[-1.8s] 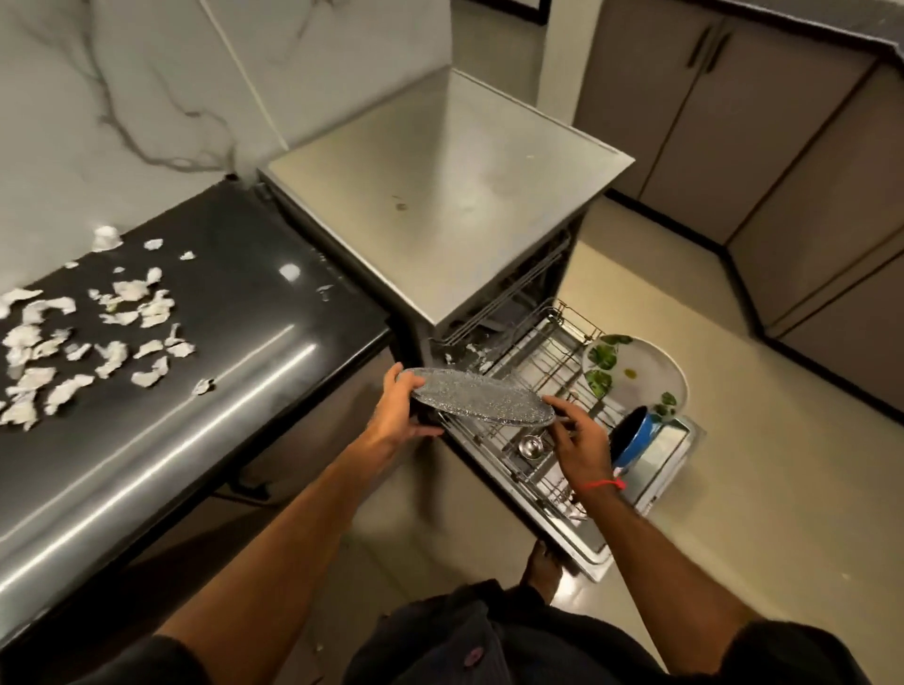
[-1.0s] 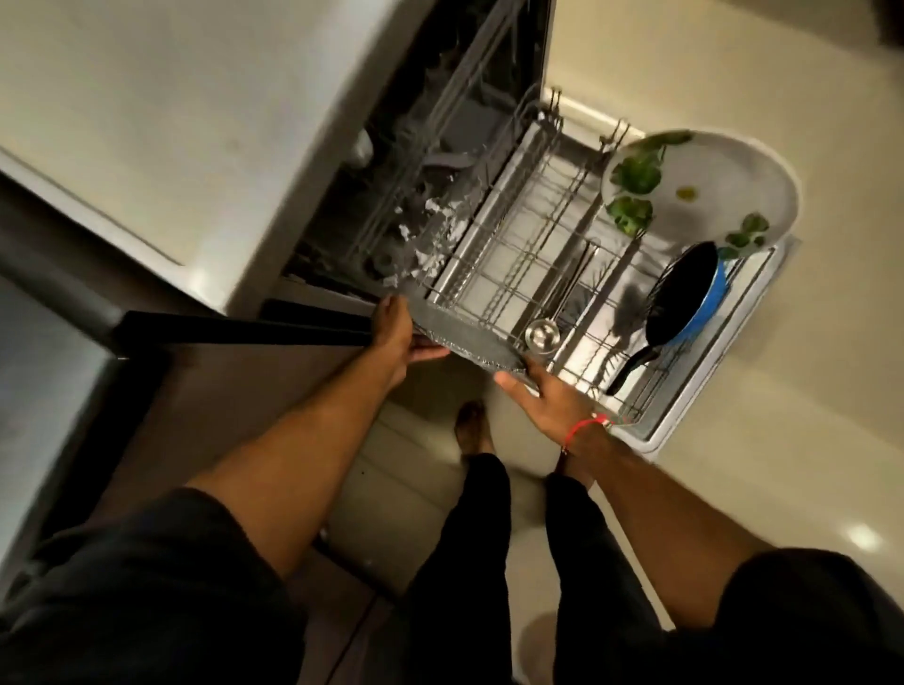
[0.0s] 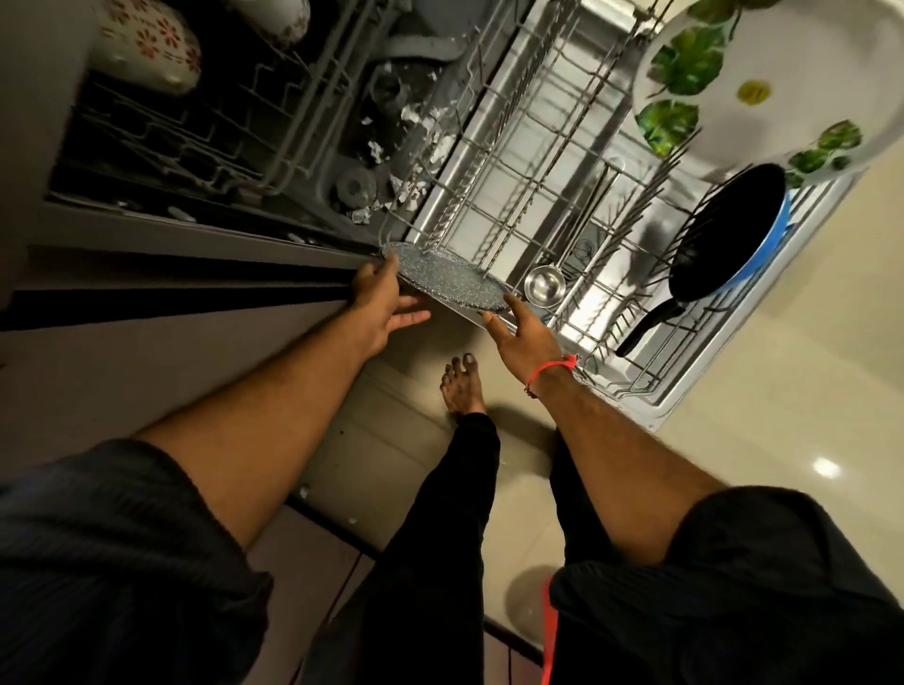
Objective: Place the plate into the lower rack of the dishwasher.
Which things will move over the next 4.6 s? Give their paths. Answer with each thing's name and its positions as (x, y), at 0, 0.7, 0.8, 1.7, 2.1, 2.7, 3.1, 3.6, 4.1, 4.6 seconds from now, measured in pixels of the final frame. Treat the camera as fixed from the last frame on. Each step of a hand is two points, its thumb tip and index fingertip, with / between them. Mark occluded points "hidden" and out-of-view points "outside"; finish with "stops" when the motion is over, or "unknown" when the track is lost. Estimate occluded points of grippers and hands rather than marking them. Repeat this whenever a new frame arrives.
tan speckled plate: hidden outside outside outside outside outside outside outside outside (493, 404)
left hand: (397, 259)/(388, 266) outside/(63, 638) outside outside outside outside outside outside outside (286, 371)/(311, 398)
right hand: (486, 313)/(506, 292) (254, 616)/(235, 574) outside outside outside outside outside unknown

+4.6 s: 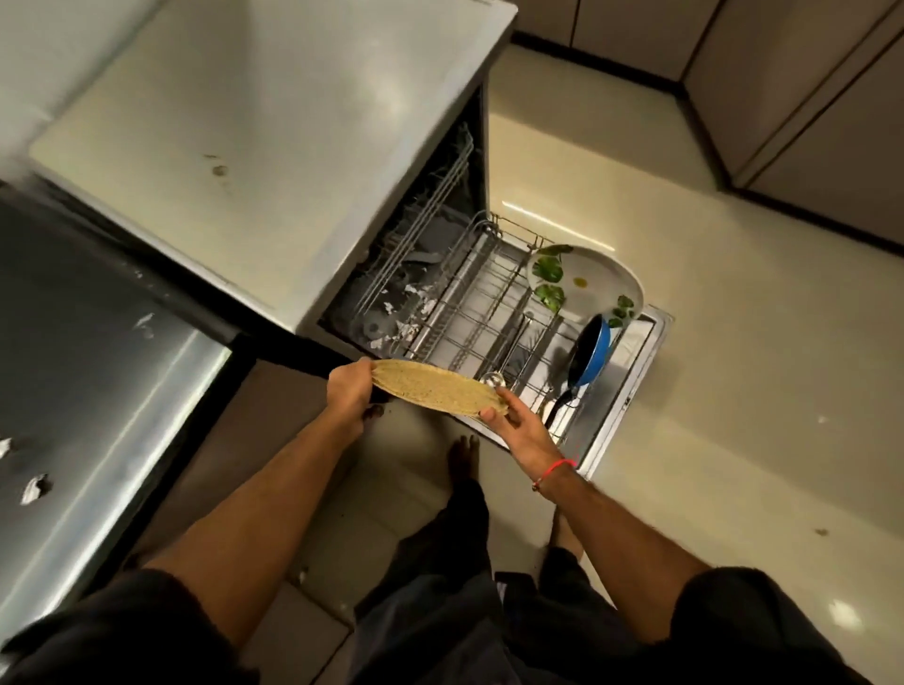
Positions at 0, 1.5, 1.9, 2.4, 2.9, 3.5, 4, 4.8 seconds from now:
tan speckled plate: (438, 388) (436, 357) stops
left hand: (370, 363)/(376, 372) (399, 343)/(404, 349) (382, 374)/(385, 378) (235, 525)/(243, 519) outside outside outside outside
right hand: (481, 417)/(493, 394) (454, 375)/(471, 371) (464, 388)/(472, 380) (351, 471)/(350, 464) outside outside outside outside

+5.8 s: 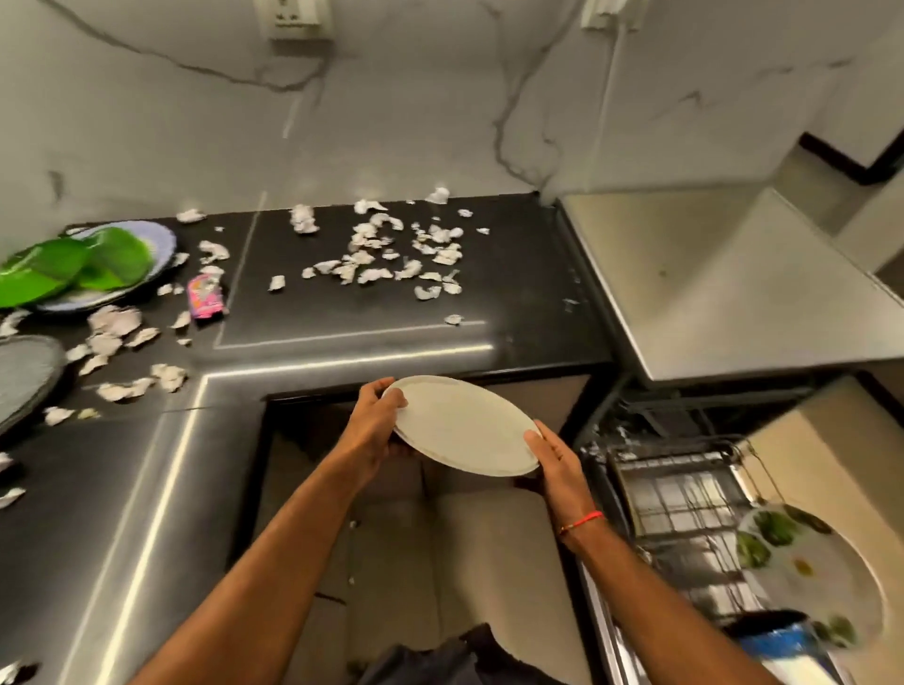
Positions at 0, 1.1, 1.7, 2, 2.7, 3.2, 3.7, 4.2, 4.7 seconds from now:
off-white plate: (465, 425) (677, 481) (646, 495) (644, 495) (657, 496) stops
gray speckled plate: (17, 379) (17, 379) (17, 379) (17, 379) (17, 379) (17, 379) (17, 379) (17, 379) outside
left hand: (402, 399)/(398, 384) (653, 436)/(644, 432) unknown
right hand: (525, 433)/(515, 420) (693, 516)/(702, 528) (651, 516)/(652, 535) (650, 514)/(651, 529) (676, 524)/(673, 520) (586, 461)/(575, 458) (311, 404)/(299, 401) (124, 401)/(111, 402) (32, 368)/(56, 382)

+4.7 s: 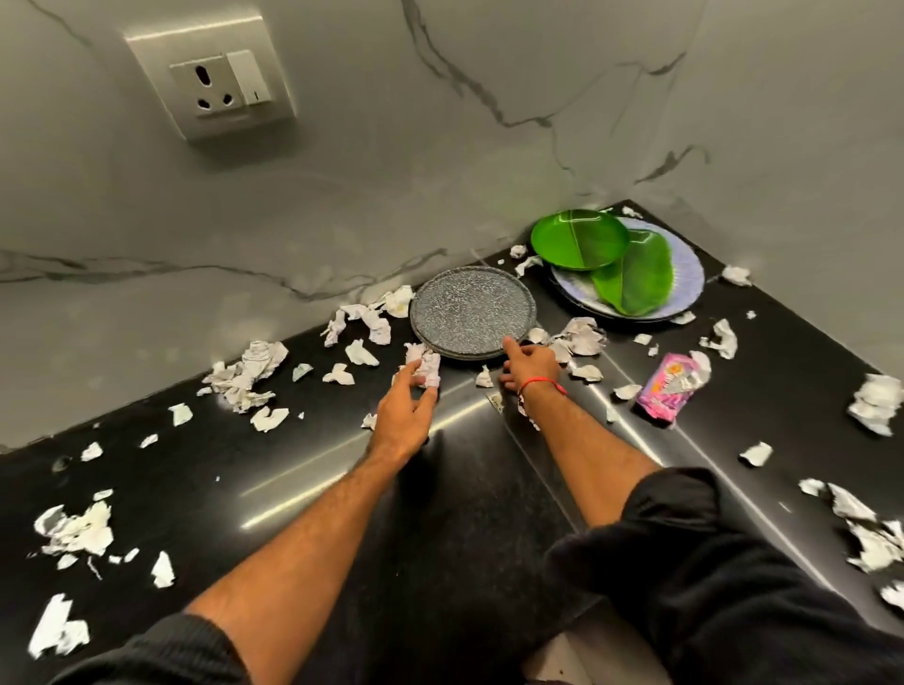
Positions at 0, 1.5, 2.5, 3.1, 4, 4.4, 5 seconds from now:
gray speckled plate: (472, 311) outside outside outside outside outside outside
left hand: (435, 391)/(419, 363) outside outside outside outside outside outside
right hand: (506, 337)/(505, 359) outside unknown

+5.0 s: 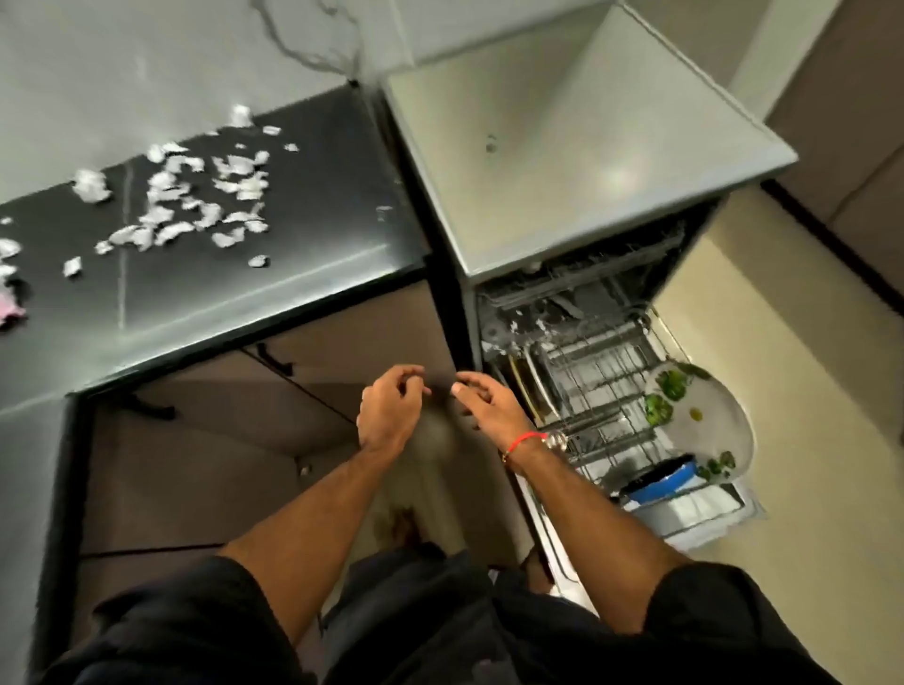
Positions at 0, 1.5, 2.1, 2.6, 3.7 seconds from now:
tan speckled plate: outside outside outside outside (217, 392)
left hand: (405, 379)/(417, 370) outside outside outside (165, 394)/(170, 366)
right hand: (447, 392)/(448, 381) outside outside outside (299, 374)/(270, 363)

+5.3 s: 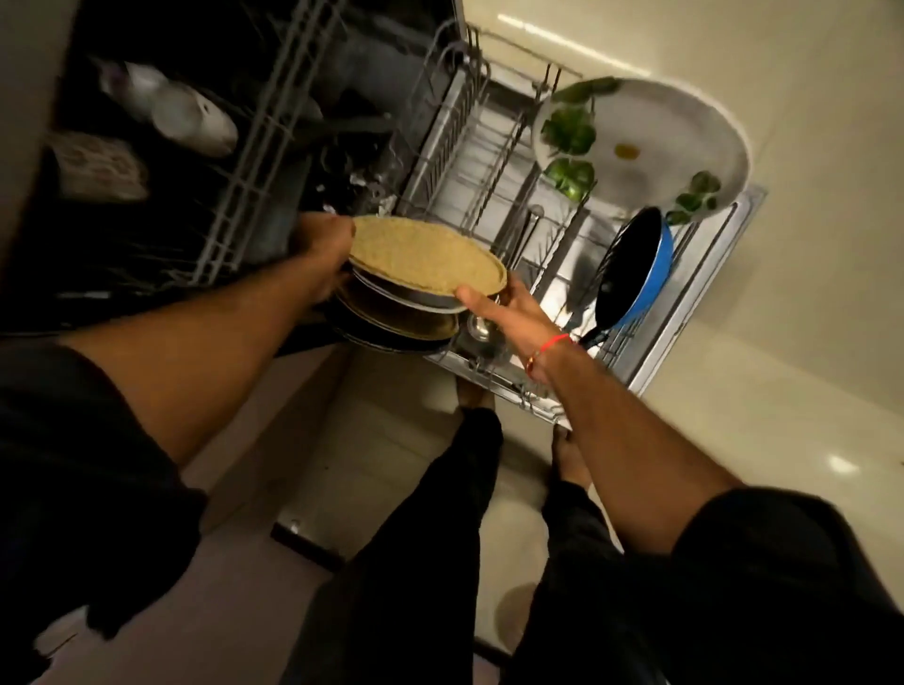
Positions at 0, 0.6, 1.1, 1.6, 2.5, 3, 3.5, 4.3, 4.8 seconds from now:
tan speckled plate: (424, 257) (425, 236) (422, 246) (422, 246) (422, 246) hidden hidden hidden hidden
right hand: (457, 298)/(489, 276) (448, 257)/(468, 260) (487, 290)/(501, 280) (482, 428)/(470, 409) outside outside outside outside outside

